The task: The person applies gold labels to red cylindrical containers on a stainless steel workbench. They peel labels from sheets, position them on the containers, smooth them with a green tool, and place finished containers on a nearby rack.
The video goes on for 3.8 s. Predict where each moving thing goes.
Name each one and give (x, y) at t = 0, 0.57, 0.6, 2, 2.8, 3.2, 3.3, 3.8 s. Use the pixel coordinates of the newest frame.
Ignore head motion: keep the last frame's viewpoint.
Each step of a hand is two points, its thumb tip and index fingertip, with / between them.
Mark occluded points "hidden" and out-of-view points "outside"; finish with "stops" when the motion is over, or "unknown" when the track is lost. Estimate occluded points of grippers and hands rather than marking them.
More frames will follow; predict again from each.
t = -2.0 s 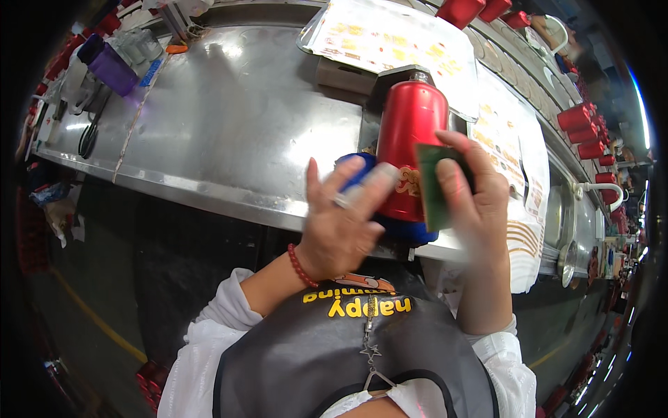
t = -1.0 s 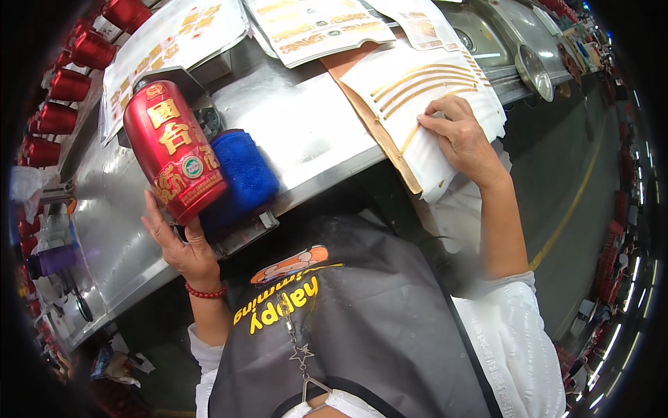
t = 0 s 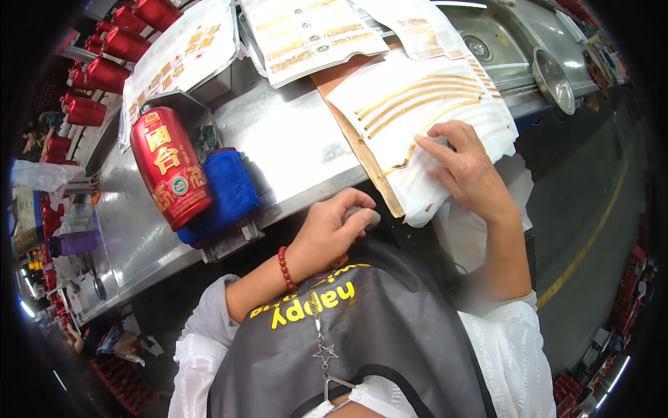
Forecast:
white sheet of curved gold strips: (423, 123) (425, 112) (425, 109) (449, 91) (412, 118) (410, 132) (408, 133) (404, 136)
left hand: (367, 215)/(371, 207) (369, 189)/(385, 198) (362, 174)/(384, 189) (371, 95)/(364, 86) (355, 93)/(362, 95) (326, 109)/(300, 101) (326, 112)/(311, 116) (332, 142)/(344, 122)
right hand: (441, 173)/(422, 141) (458, 168)/(454, 158) (461, 166)/(457, 157) (514, 132)/(510, 138) (426, 178)/(425, 172) (489, 121)/(491, 118) (490, 123)/(495, 126) (495, 154)/(502, 160)

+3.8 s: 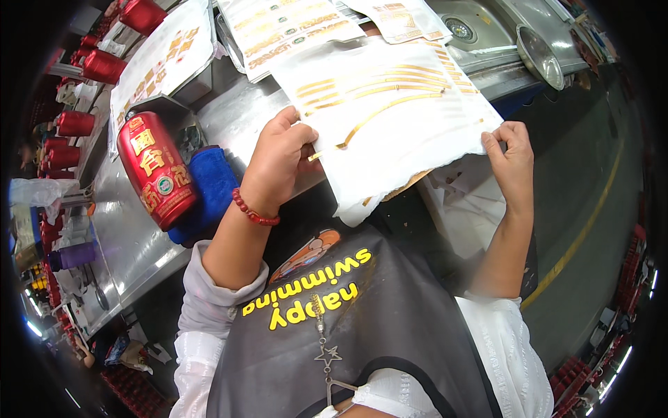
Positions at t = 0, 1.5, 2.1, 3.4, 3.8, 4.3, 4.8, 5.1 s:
red bottle with gold decoration: (157, 169) (157, 169) (144, 178) (156, 168) (156, 168) (156, 168) (161, 167) (161, 166)
white sheet of curved gold strips: (386, 120) (374, 104) stops
thin gold strip label: hidden hidden (190, 230) (190, 208) (191, 209) (198, 206) (202, 202) (203, 201)
left hand: (313, 131)/(325, 111) (193, 231)/(154, 221) (177, 231)/(173, 220) (177, 218)/(175, 225) (179, 218)/(178, 224) (184, 233)/(175, 226) (203, 236)/(203, 235) (201, 235)/(199, 240)
right hand: (483, 134)/(492, 139) (271, 179)/(271, 170) (201, 226)/(191, 219) (202, 197)/(208, 188) (201, 198)/(209, 189) (203, 198)/(214, 189) (201, 187)/(222, 182) (211, 191)/(230, 176)

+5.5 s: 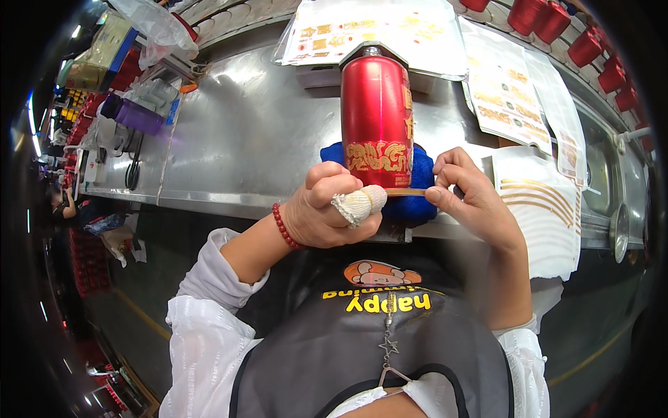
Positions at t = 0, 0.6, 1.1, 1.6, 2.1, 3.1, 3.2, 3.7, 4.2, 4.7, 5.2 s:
left hand: (361, 208)/(369, 220) (367, 208)/(377, 216) (373, 207)/(385, 215) (365, 204)/(376, 212) (372, 206)/(380, 213) (369, 209)/(378, 214) (363, 211)/(370, 215) (361, 210)/(371, 213) (358, 207)/(369, 213) (366, 206)/(379, 212) (362, 206)/(373, 213)
right hand: (426, 196)/(442, 196) (426, 195)/(442, 197) (425, 193)/(441, 195) (422, 193)/(439, 193) (420, 190)/(439, 192) (420, 193)/(441, 193) (417, 193)/(438, 192) (412, 191)/(435, 189) (411, 195)/(424, 194) (421, 197)/(439, 197) (417, 193)/(433, 193)

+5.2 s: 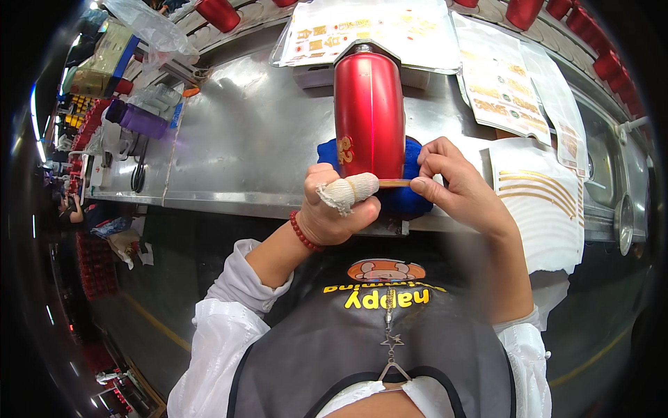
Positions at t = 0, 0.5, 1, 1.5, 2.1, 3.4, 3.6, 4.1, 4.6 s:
thin gold strip label: (390, 183) (388, 183) (372, 183) (364, 183) hidden (369, 194) (367, 193) (357, 197) (378, 197)
square gold seal label with script: hidden hidden hidden hidden hidden (569, 155) (567, 152) (549, 86) (518, 67)
left hand: (362, 201)/(371, 206) (360, 203)/(369, 206) (369, 190)/(355, 148) (380, 175)/(350, 119) (366, 205)/(385, 189) (336, 191)/(338, 164) (336, 190)/(335, 162) (328, 201)/(302, 146) (377, 195)/(336, 128)
right hand: (415, 185)/(431, 185) (409, 183)/(426, 182) (421, 193)/(416, 167) (415, 212)/(398, 179) (419, 212)/(398, 180) (568, 136)/(573, 148) (572, 134)/(574, 144) (556, 90)/(558, 95) (522, 66)/(529, 66)

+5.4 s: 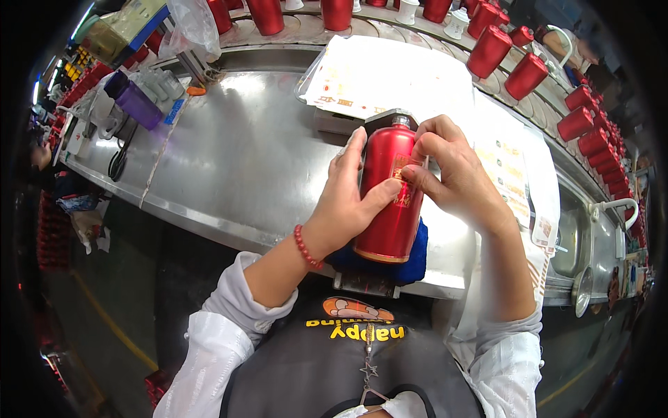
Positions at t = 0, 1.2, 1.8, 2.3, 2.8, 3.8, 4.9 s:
red bottle with gold decoration: (389, 191) (388, 191) (386, 193) (387, 190) (385, 191) (386, 190) (240, 253)
green scraper: hidden hidden (408, 244) (406, 244) (427, 219) (437, 198) hidden
square gold seal label with script: (401, 178) (397, 175) (397, 173) (397, 171) (395, 173) (395, 181) (265, 274)
left hand: (391, 189)/(356, 137) (383, 175)/(364, 138) (390, 183)/(362, 139) (392, 181)/(363, 136) (389, 184)/(361, 138) (383, 210)/(406, 168) (193, 227)/(207, 207)
right hand: (408, 166)/(421, 159) (430, 199)/(434, 154) (422, 229)/(417, 207) (420, 230)/(416, 208) (426, 203)/(436, 187) (426, 205)/(430, 188) (383, 73)/(390, 78)

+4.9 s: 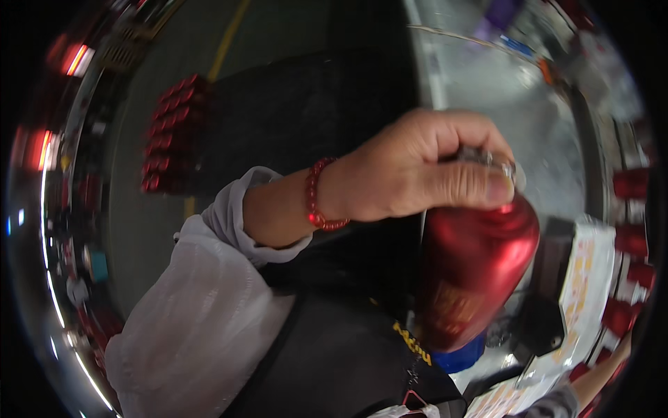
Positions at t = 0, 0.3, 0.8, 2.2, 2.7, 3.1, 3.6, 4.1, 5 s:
red bottle with gold decoration: (472, 261) (263, 121) (195, 145) hidden hidden hidden hidden hidden hidden
plain red embossed bottle: hidden hidden hidden (467, 340) (505, 344) (501, 338) stops
square gold seal label with script: (455, 305) (272, 126) (200, 142) hidden hidden hidden hidden hidden hidden
large gold character label: hidden hidden hidden hidden hidden hidden hidden (574, 370) (571, 320)
left hand: (504, 194)/(509, 185) (246, 105)/(242, 99) (186, 140)/(182, 146) (525, 358)/(523, 343) (556, 342)/(545, 332) (551, 336)/(543, 317) (552, 333)/(545, 315) (584, 350)/(608, 332) (593, 310)/(592, 299)
right hand: (590, 281)/(584, 283) (500, 287)/(502, 293) (512, 291)/(514, 299) (530, 372)/(525, 344) (544, 385)/(554, 372) (555, 371)/(561, 362) (565, 356)/(561, 366) (581, 372)/(579, 372) (586, 326)/(587, 327)

